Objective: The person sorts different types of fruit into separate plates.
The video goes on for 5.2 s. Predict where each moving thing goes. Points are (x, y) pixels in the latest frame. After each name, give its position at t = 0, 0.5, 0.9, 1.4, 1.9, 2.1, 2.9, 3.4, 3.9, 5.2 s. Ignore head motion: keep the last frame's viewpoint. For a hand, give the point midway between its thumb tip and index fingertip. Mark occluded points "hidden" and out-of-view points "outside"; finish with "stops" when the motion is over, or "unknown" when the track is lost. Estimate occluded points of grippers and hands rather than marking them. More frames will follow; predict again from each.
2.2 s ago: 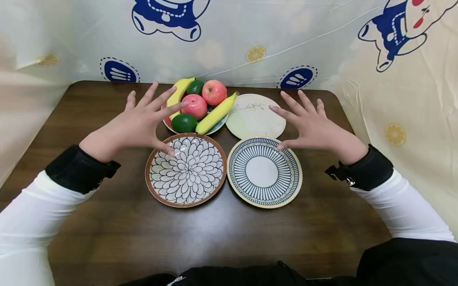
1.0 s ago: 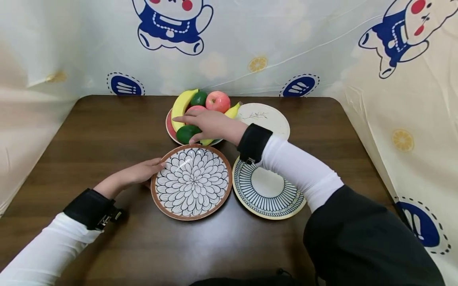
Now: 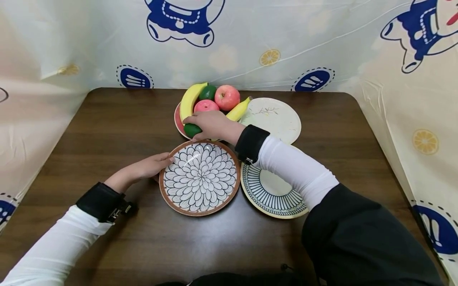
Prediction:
green avocado: (194, 129) (191, 123) (194, 170) (194, 197) stops
green avocado: (208, 93) (208, 93) (208, 93) (208, 93) (208, 93) (208, 93) (202, 95) (201, 90) (205, 75) (213, 172)
right hand: (185, 131) (181, 125) (185, 173) (188, 202) (179, 194) (184, 123) (201, 103) (198, 95) (198, 70) (205, 176)

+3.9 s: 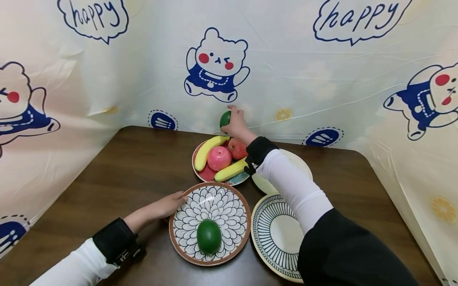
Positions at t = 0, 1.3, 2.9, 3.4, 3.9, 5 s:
green avocado: (227, 121) (227, 211) (232, 210) stops
left hand: (185, 199) (186, 199) (186, 197) (187, 198) (189, 149) (226, 166)
right hand: (222, 117) (220, 213) (290, 189) (320, 225) stops

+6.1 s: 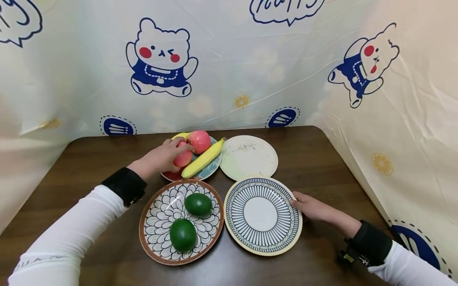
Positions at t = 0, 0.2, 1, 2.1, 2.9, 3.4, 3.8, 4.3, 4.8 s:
pinkish-red apple: (182, 155) (180, 145) (255, 197) (248, 210) stops
left hand: (184, 160) (183, 150) (257, 210) (250, 226) (259, 217) (215, 100) unknown

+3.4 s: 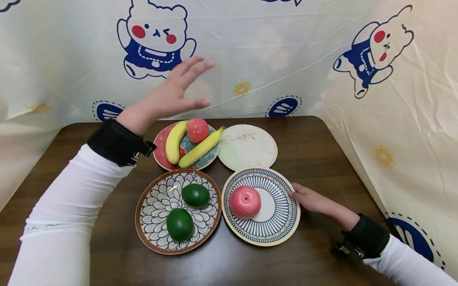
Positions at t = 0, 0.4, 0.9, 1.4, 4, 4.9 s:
red apple with a stem: (198, 130) (198, 130) (199, 131) (202, 132) (283, 217) (276, 219)

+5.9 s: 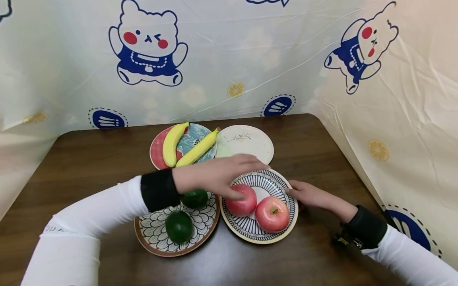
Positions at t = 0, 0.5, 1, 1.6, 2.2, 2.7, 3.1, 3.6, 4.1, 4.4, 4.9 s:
long yellow banana: (198, 150) (198, 150) (199, 149) (200, 149) (225, 138) (248, 155) (246, 158) stops
left hand: (257, 184) (206, 140) (201, 146) (201, 148) (229, 140) (252, 157) (252, 158) (251, 158) (184, 115) (170, 139) (172, 144)
right hand: (283, 193) (281, 165) (272, 147) stops

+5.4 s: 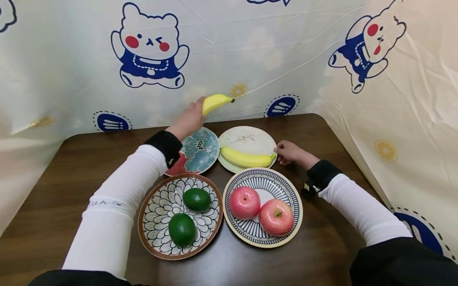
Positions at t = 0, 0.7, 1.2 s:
curved yellow banana: (206, 106) (249, 137) (249, 139)
left hand: (203, 106) (248, 135) (243, 138)

